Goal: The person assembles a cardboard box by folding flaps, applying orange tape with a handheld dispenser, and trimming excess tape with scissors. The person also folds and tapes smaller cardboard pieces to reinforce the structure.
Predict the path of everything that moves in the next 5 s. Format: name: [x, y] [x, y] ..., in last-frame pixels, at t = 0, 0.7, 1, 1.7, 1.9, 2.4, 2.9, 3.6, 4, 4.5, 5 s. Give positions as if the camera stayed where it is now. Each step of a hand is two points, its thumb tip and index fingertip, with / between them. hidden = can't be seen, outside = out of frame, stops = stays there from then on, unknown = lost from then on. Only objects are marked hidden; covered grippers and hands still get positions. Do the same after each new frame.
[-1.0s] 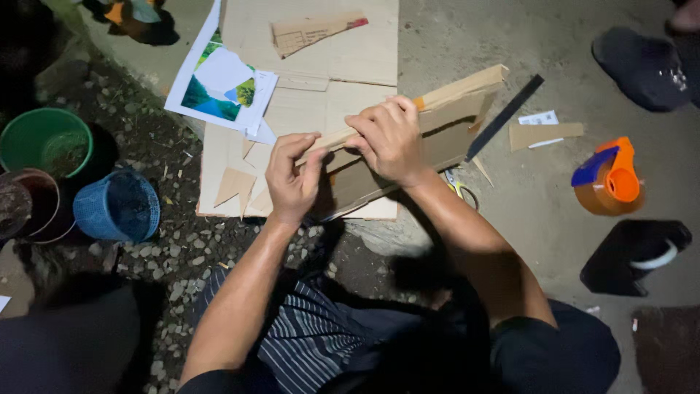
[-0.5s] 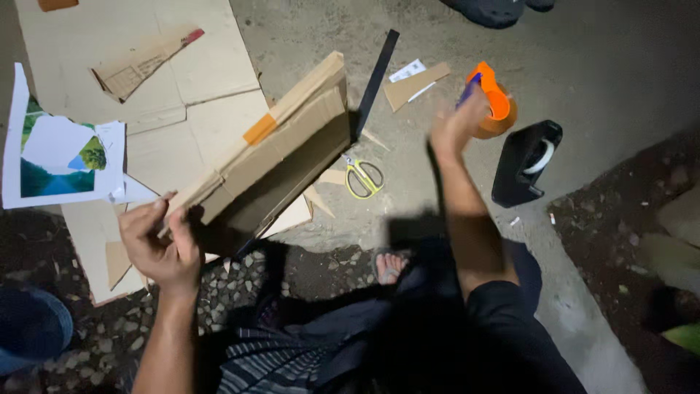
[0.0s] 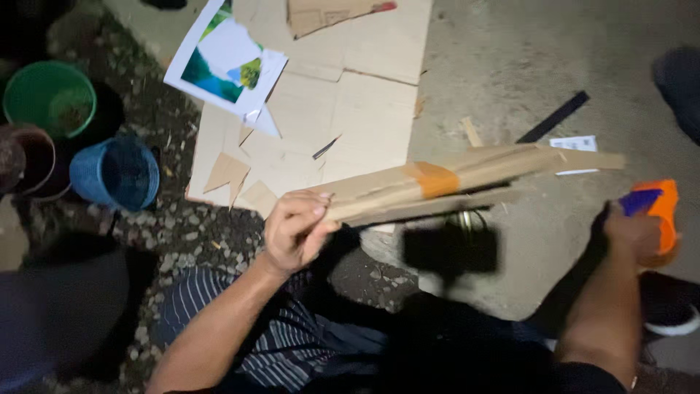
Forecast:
taped brown cardboard box: [421, 188] [435, 198] [452, 188] [452, 185] [455, 190] [453, 192] [442, 172] [432, 147] [433, 148] [426, 145] [423, 141]
blue and orange tape dispenser: [653, 217] [668, 280] [434, 260] [411, 265] [407, 266] [418, 260] [396, 223] [374, 198] [377, 201] [378, 217] [369, 208]
left hand: [337, 221]/[320, 208] [379, 226]/[362, 212] [377, 209]/[362, 197] [373, 212]/[364, 198] [371, 219]/[368, 205] [369, 220]/[370, 208] [351, 180]/[351, 163] [329, 148]/[332, 135] [328, 150]/[334, 136] [331, 141]/[332, 128] [346, 146]/[328, 135]
right hand: [613, 191]/[651, 207] [672, 340]/[671, 298] [437, 317]/[450, 247] [387, 302]/[402, 239] [390, 311]/[397, 243] [409, 309]/[419, 258] [393, 261]/[401, 218] [375, 221]/[409, 167] [376, 226]/[410, 179] [372, 236]/[404, 196] [364, 231]/[393, 192]

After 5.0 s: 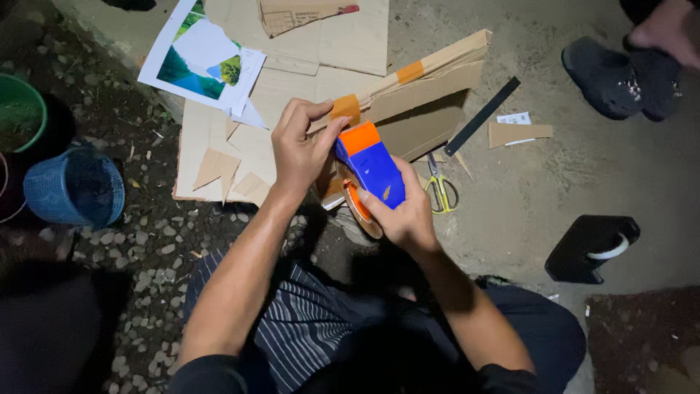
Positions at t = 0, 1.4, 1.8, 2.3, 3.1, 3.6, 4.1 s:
taped brown cardboard box: [407, 109] [410, 103] [402, 106] [393, 122] [394, 121] [390, 109] [385, 101]
blue and orange tape dispenser: [367, 173] [380, 172] [381, 170] [381, 170] [359, 158] [360, 154] [341, 136]
left hand: [342, 120]/[326, 111] [337, 164]/[331, 117] [336, 158]/[327, 115] [330, 150]/[321, 119] [312, 119]/[298, 109] [321, 152]/[298, 99] [318, 167]/[276, 84]
right hand: [364, 195]/[384, 159] [380, 205]/[386, 131] [380, 207]/[385, 134] [377, 212]/[381, 136] [354, 190]/[373, 122] [354, 184]/[369, 120] [337, 156]/[353, 100]

